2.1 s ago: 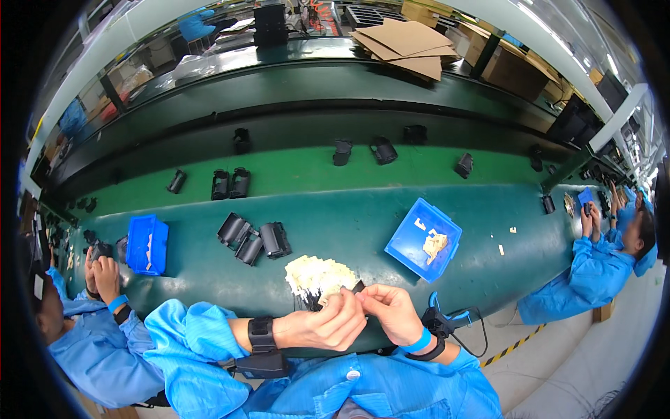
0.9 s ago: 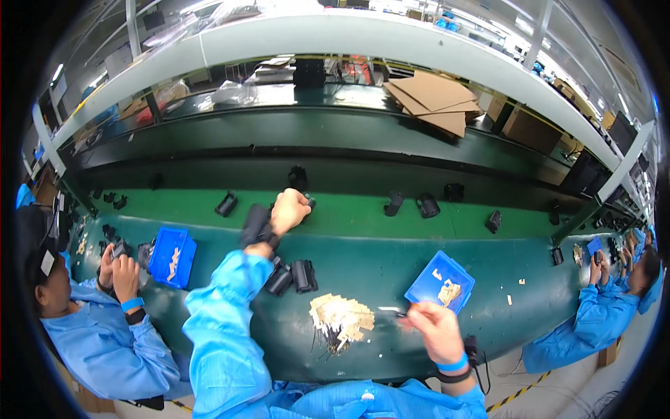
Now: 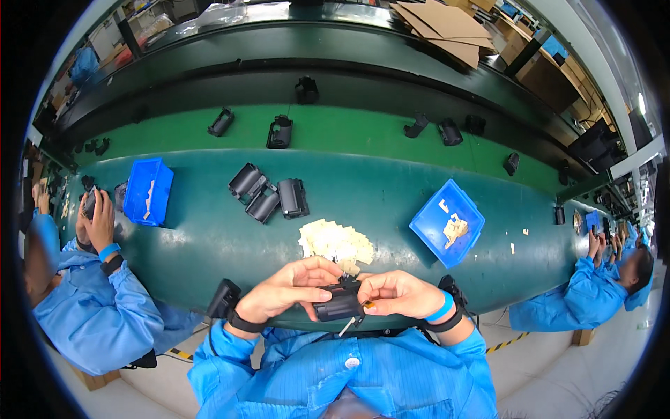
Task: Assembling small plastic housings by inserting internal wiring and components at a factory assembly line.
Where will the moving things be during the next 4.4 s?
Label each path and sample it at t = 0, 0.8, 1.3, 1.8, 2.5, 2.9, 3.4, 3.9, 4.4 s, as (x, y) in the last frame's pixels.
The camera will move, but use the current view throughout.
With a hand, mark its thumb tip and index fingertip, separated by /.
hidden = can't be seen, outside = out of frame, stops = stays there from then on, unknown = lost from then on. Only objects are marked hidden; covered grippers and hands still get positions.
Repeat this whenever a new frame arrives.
black plastic housing: (338, 301) (341, 252) (345, 255) (345, 257) (346, 259) (345, 260) (349, 262) (352, 263) (355, 263)
orange flex cable with wire: (361, 311) (350, 276) (350, 274) (350, 274) (350, 276) (349, 277) (347, 279) (350, 279) (353, 281)
left hand: (328, 298)/(340, 273) (333, 265)/(336, 252) (350, 289)/(338, 256) (351, 288)/(340, 257) (351, 286)/(340, 257) (350, 288)/(341, 259) (351, 289)/(346, 259) (354, 291)/(348, 261) (356, 293)/(351, 264)
right hand: (365, 307)/(363, 306) (360, 283)/(360, 280) (362, 282)/(365, 278) (361, 282)/(365, 279) (360, 283)/(364, 283) (359, 284)/(362, 281) (370, 282)/(379, 266) stops

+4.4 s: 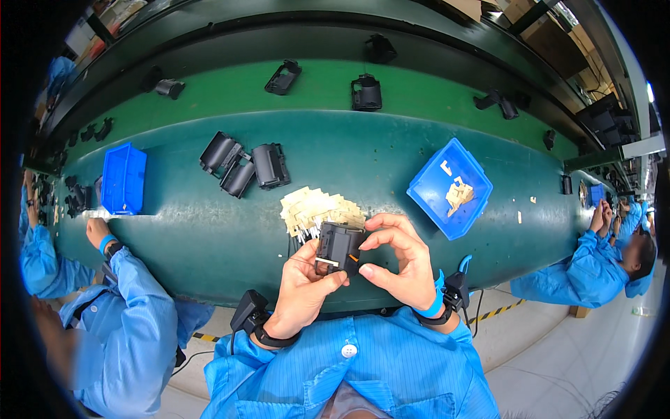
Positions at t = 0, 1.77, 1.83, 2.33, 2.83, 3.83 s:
black plastic housing: (340, 248) (344, 251) (344, 252) (343, 253) (342, 255) (349, 261)
orange flex cable with wire: (343, 260) (342, 265) (342, 266) (341, 267) (339, 269) (333, 275)
right hand: (361, 264)/(367, 249) (367, 253)/(368, 250) (367, 253)/(368, 250) (365, 254)/(367, 250) (364, 256)/(366, 252) (351, 267)/(347, 234)

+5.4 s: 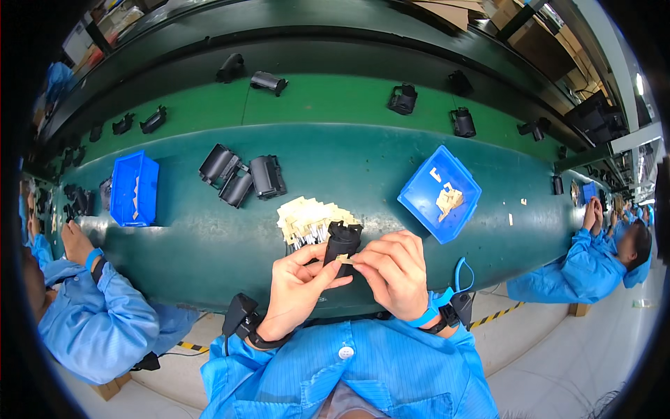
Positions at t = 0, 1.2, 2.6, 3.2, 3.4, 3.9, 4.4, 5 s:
black plastic housing: (341, 247) (351, 264) (347, 260) (354, 265) (352, 267) (353, 270) (366, 267) (362, 266)
orange flex cable with wire: (343, 259) (349, 273) (351, 260) (349, 259) (347, 266) (341, 270) (354, 267) (351, 266)
left hand: (338, 264)/(342, 244) (337, 264)/(347, 261) (343, 263)/(333, 242) (332, 272)/(326, 265) (332, 276)/(323, 270) (334, 278)/(323, 273) (342, 273)/(330, 271) (335, 269)/(329, 266)
right hand: (361, 269)/(362, 256) (368, 279)/(359, 270) (348, 286)/(353, 244) (356, 293)/(354, 252) (357, 294)/(356, 252) (359, 298)/(354, 258) stops

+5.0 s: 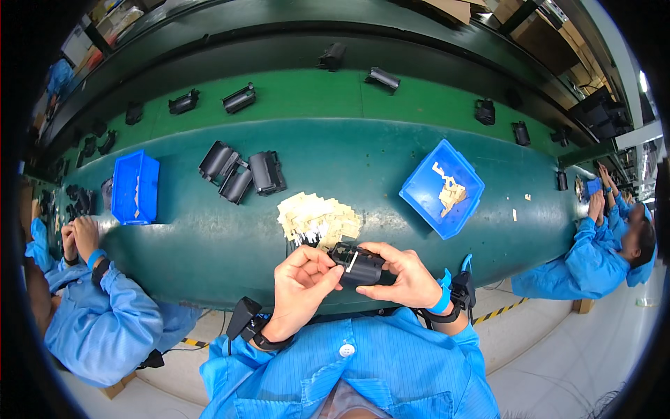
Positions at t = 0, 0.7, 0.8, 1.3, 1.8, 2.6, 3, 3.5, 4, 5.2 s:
black plastic housing: (359, 265) (352, 263) (351, 263) (351, 253) (352, 230) (345, 56) stops
orange flex cable with wire: (352, 262) (353, 255) (352, 253) (350, 243) (345, 218) hidden hidden hidden hidden hidden
left hand: (336, 265)/(329, 262) (336, 268)/(334, 256) (338, 266)/(335, 252) (334, 262)/(329, 249) (333, 234)/(329, 218) (330, 256)/(324, 245) (320, 238)/(319, 236) (312, 240)/(314, 230) (331, 254)/(334, 246) (340, 245)/(341, 235)
right hand: (363, 293)/(357, 249) (365, 291)/(352, 249) (364, 290)/(352, 248) (362, 277)/(348, 245) (359, 244)/(351, 220) (340, 253)/(345, 246) (343, 246)/(343, 238) (347, 246)/(348, 234) (348, 249)/(346, 241) (354, 249)/(356, 245)

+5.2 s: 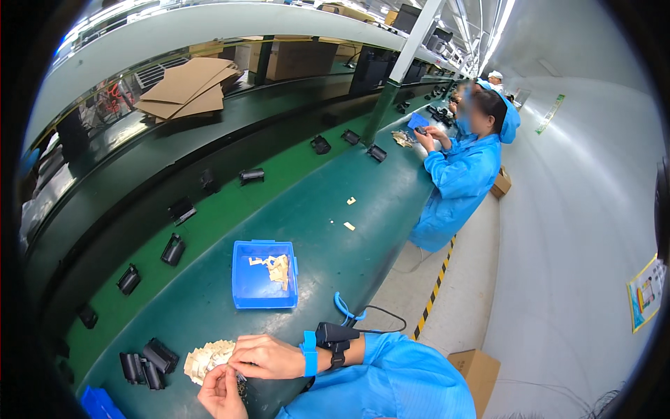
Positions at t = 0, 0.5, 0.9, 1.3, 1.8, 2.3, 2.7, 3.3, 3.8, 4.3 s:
orange flex cable with wire: (230, 367) (239, 362) (246, 366) (244, 365) (245, 366) (214, 375) hidden hidden hidden hidden
black plastic housing: (173, 249) (173, 249) (173, 249) (173, 249) (173, 249) (173, 249) (208, 275) (208, 289) stops
black plastic housing: (129, 280) (129, 280) (129, 280) (129, 280) (129, 280) (129, 280) (166, 256) (191, 318) (204, 310) (204, 310)
black plastic housing: (88, 315) (88, 315) (88, 315) (88, 315) (88, 315) (88, 315) (88, 315) (88, 315) (88, 315) (117, 318)
black plastic housing: (72, 360) (72, 360) (72, 360) (72, 360) (72, 360) (72, 360) (72, 360) (72, 360) (93, 348) (119, 334)
left hand: (233, 372)/(229, 364) (240, 372)/(238, 367) (243, 369)/(243, 364) (243, 369)/(242, 364) (247, 369)/(245, 364) (228, 374)/(209, 362) (170, 271)/(162, 257) (199, 332)/(190, 327) (82, 329)/(59, 314) (127, 324)/(117, 311)
right hand: (238, 369)/(239, 365) (247, 366)/(244, 362) (247, 362)/(243, 357) (248, 363)/(244, 359) (250, 364)/(245, 359) (240, 209)/(231, 198) (220, 270)/(211, 269) (242, 170)/(239, 158) (143, 263)/(125, 249) (166, 303)/(162, 308)

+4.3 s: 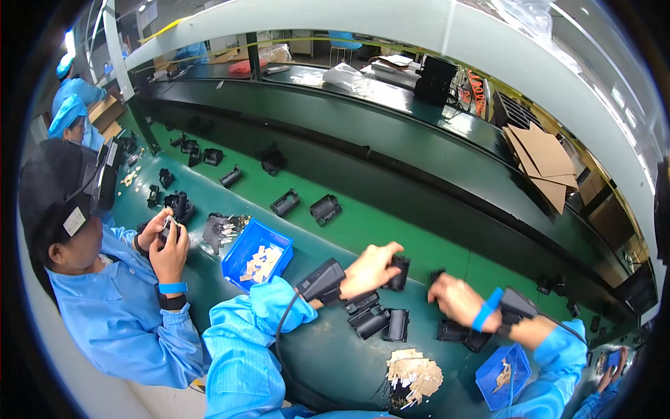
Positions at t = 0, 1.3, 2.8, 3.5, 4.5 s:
black plastic housing: (440, 283) (421, 347) stops
black plastic housing: (397, 272) (403, 289) stops
black plastic housing: (326, 209) (446, 324) (481, 344) stops
black plastic housing: (285, 202) (349, 270) (352, 292) stops
left hand: (397, 268)/(400, 251) (341, 268)/(337, 254) (426, 409)/(427, 404) (428, 411)/(432, 406) outside/(430, 418)
right hand: (442, 300)/(434, 298) (454, 322)/(452, 312) (440, 409)/(444, 403) (440, 411)/(442, 406) (432, 415)/(432, 412)

